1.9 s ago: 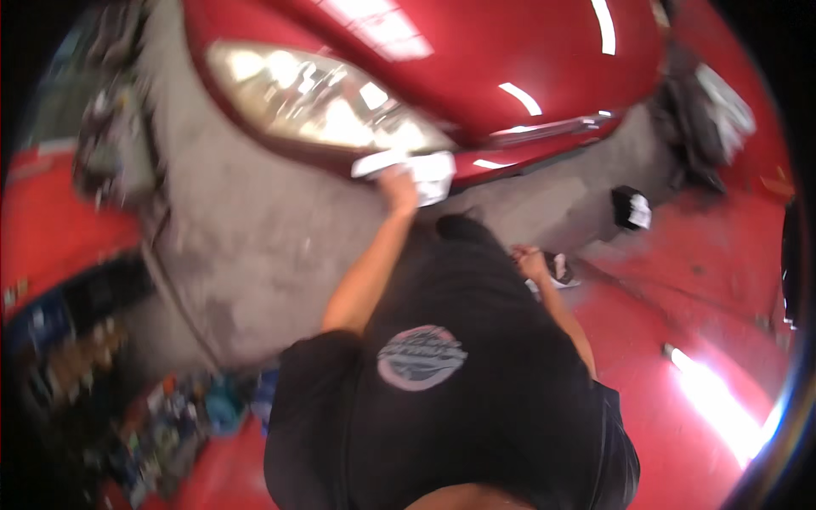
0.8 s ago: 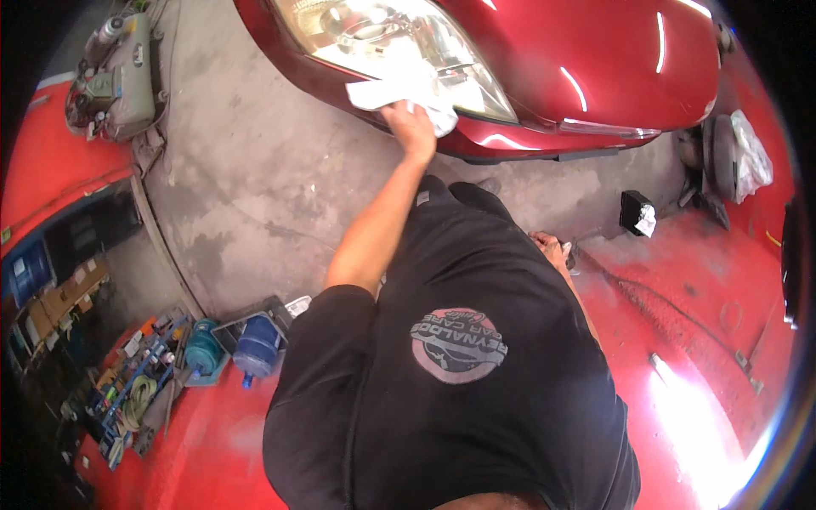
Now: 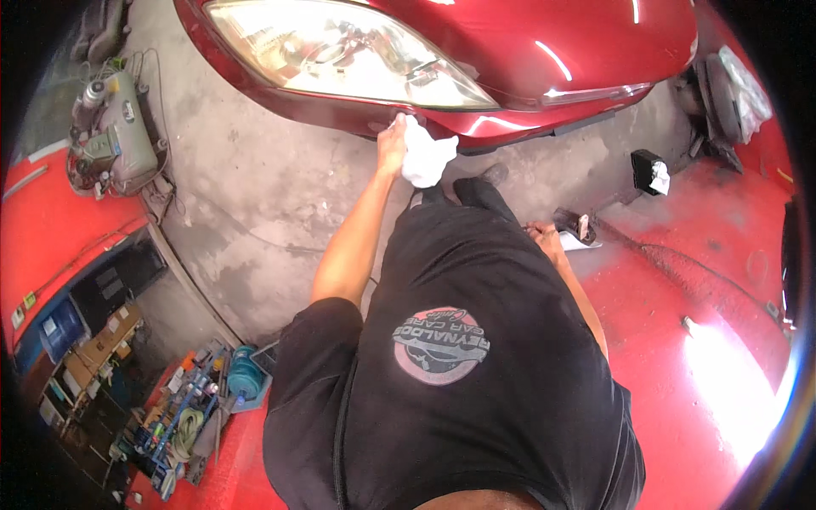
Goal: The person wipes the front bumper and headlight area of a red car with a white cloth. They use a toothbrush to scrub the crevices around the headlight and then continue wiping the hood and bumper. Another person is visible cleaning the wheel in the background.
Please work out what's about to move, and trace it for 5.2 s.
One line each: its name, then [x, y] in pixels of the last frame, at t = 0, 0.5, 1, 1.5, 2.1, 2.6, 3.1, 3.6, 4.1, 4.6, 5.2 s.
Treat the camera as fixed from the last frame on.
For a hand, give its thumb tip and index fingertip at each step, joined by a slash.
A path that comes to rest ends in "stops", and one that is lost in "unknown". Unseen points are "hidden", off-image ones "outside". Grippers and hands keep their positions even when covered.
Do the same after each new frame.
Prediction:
white cloth: [426, 156] [429, 150] [437, 195] [398, 167] [376, 162] [370, 166] [357, 156] [367, 158] [337, 155] [354, 158] [342, 160]
left hand: [401, 117]/[408, 142] [415, 121]/[412, 134] [428, 179]/[428, 163] [396, 145]/[396, 142] [389, 137]/[391, 134] [379, 144]/[384, 140] [370, 134]/[381, 133] [375, 133]/[388, 133] [353, 139]/[367, 137] [366, 141]/[381, 138] [351, 145]/[364, 142]
right hand: [529, 229]/[529, 223] [521, 206]/[519, 196] [431, 139]/[421, 140] [412, 118]/[414, 121] [416, 117]/[421, 118] [414, 118]/[413, 118] [419, 122]/[419, 124] [430, 125]/[430, 125] [405, 119]/[405, 121] [421, 119]/[424, 118] [414, 117]/[416, 119]

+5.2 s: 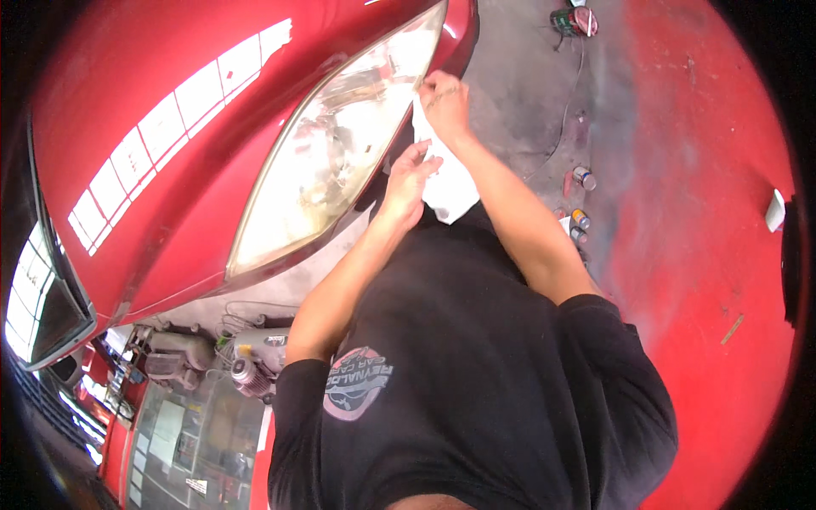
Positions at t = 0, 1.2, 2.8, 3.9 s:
white cloth: [447, 173] [447, 167] [440, 162] [429, 186]
left hand: [439, 161]/[438, 145] [435, 154]/[433, 141] [421, 152]/[427, 139] [424, 177]/[422, 161]
right hand: [425, 85]/[426, 84] [426, 79]/[427, 81] [420, 77]/[428, 75] [414, 113]/[414, 107]

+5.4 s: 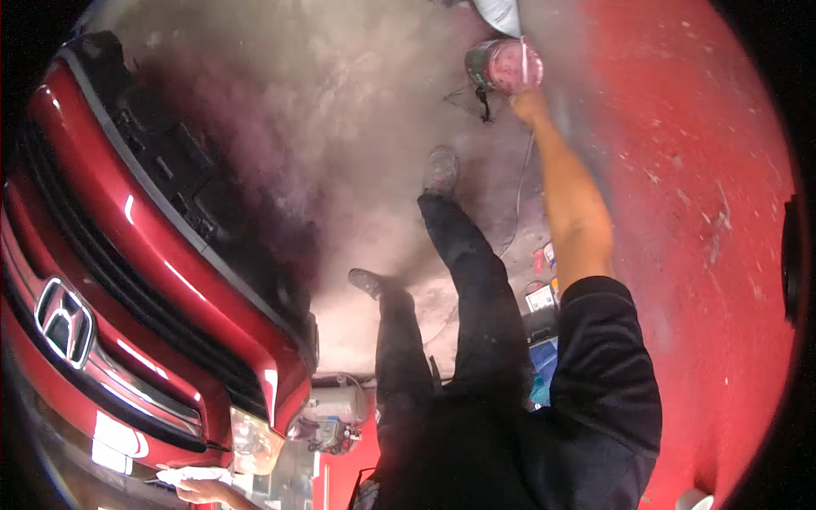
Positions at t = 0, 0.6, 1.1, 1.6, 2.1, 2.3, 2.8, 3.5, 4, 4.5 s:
white cloth: [194, 476] [196, 469] [232, 454] [387, 448] [373, 456] [369, 458] [365, 458] [368, 455] stops
white toothbrush: [524, 64] [490, 118] [280, 421] [260, 440] [263, 431] [262, 429] [266, 440] [263, 423] [263, 433] [261, 437]
left hand: [176, 480]/[177, 480] [181, 474]/[178, 478] [228, 464]/[215, 460] [374, 443]/[357, 431] [361, 451]/[346, 438] [358, 451]/[346, 443] [355, 453]/[349, 448] [356, 449]/[355, 445] [355, 445]/[354, 442] [353, 446]/[346, 438]
right hand: [511, 98]/[516, 92] [503, 145]/[501, 137] [325, 380]/[310, 368] [271, 413]/[262, 418] [273, 408]/[260, 417] [275, 410]/[258, 419] [286, 420]/[265, 419] [272, 398]/[261, 408] [270, 404]/[261, 412] [271, 406]/[259, 413]

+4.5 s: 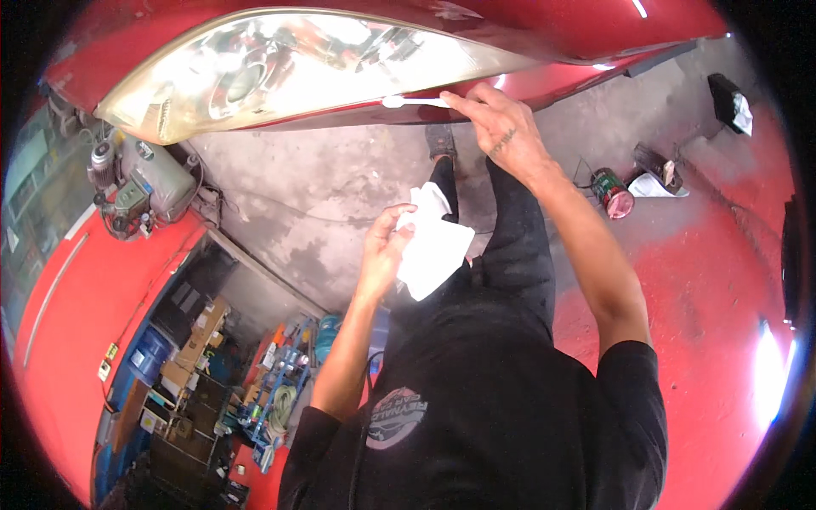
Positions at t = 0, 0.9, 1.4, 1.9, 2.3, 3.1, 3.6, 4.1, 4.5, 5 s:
white cloth: [432, 245] [427, 230] [402, 198] [395, 199] [398, 189] [422, 147] [407, 141] [426, 132] [422, 124] [434, 164]
white toothbrush: [417, 101] [392, 103] [421, 101] [345, 110] [438, 101] [486, 140] [528, 154] [547, 176] [570, 182] outside
left hand: [412, 228]/[416, 213] [401, 210]/[409, 206] [373, 181]/[376, 172] [369, 183]/[372, 174] [370, 170]/[374, 161] [388, 107]/[393, 113] [365, 107]/[370, 119] [386, 94]/[388, 110] [379, 85]/[388, 100] [402, 129]/[412, 134]
right hand: [483, 114]/[450, 94] [461, 118]/[427, 99] [476, 123]/[451, 101] [398, 134]/[377, 105] [490, 136]/[457, 103] [521, 160]/[512, 145] [556, 175]/[547, 160] [572, 198]/[567, 183] [595, 205]/[589, 191] outside

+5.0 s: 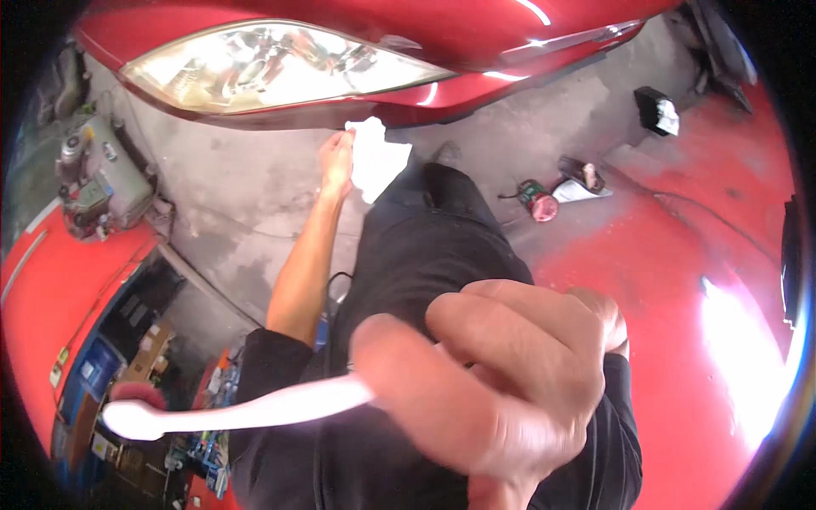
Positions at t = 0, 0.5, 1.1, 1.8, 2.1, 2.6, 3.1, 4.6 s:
white cloth: [376, 159] [372, 151] [385, 137] [390, 118] [382, 120] [376, 117] [372, 119] [388, 116]
white toothbrush: [261, 412] [315, 169] [475, 102] [500, 99] [495, 101] [494, 91] [495, 93] [504, 98]
left hand: [353, 130]/[360, 135] [354, 130]/[356, 128] [358, 113]/[357, 114] [355, 108]/[352, 112] [346, 103]/[344, 113] [343, 102]/[341, 111] [344, 106]/[341, 113] [350, 102]/[349, 110]
right hand: [375, 452]/[291, 443] [398, 201]/[354, 178] [523, 111]/[503, 100] [546, 103]/[528, 95] [542, 103]/[525, 95] [541, 93]/[522, 85] [542, 97]/[523, 89] [551, 103]/[532, 96]

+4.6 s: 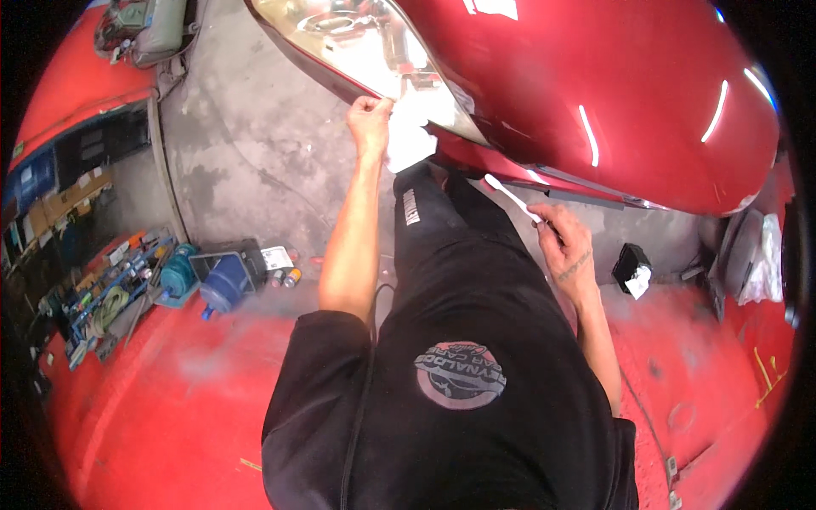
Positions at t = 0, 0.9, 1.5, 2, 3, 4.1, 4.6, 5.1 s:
white cloth: [409, 138] [413, 146] [398, 132] [381, 118] [422, 144] [410, 146] [417, 145] [420, 152]
white toothbrush: [513, 196] [505, 188] [494, 187] [486, 182] [493, 188] [495, 192] [472, 180] [461, 196]
left hand: [389, 104]/[383, 111] [393, 108]/[392, 117] [379, 94]/[375, 103] [360, 83]/[357, 89] [399, 106]/[392, 111] [395, 106]/[398, 118] [403, 106]/[407, 119] [403, 106]/[412, 121]
right hand: [546, 226]/[535, 211] [539, 217]/[529, 201] [531, 216]/[520, 199] [521, 213]/[510, 195] [528, 218]/[517, 202] [529, 215]/[519, 202] [511, 204]/[498, 186] [494, 220]/[485, 204]

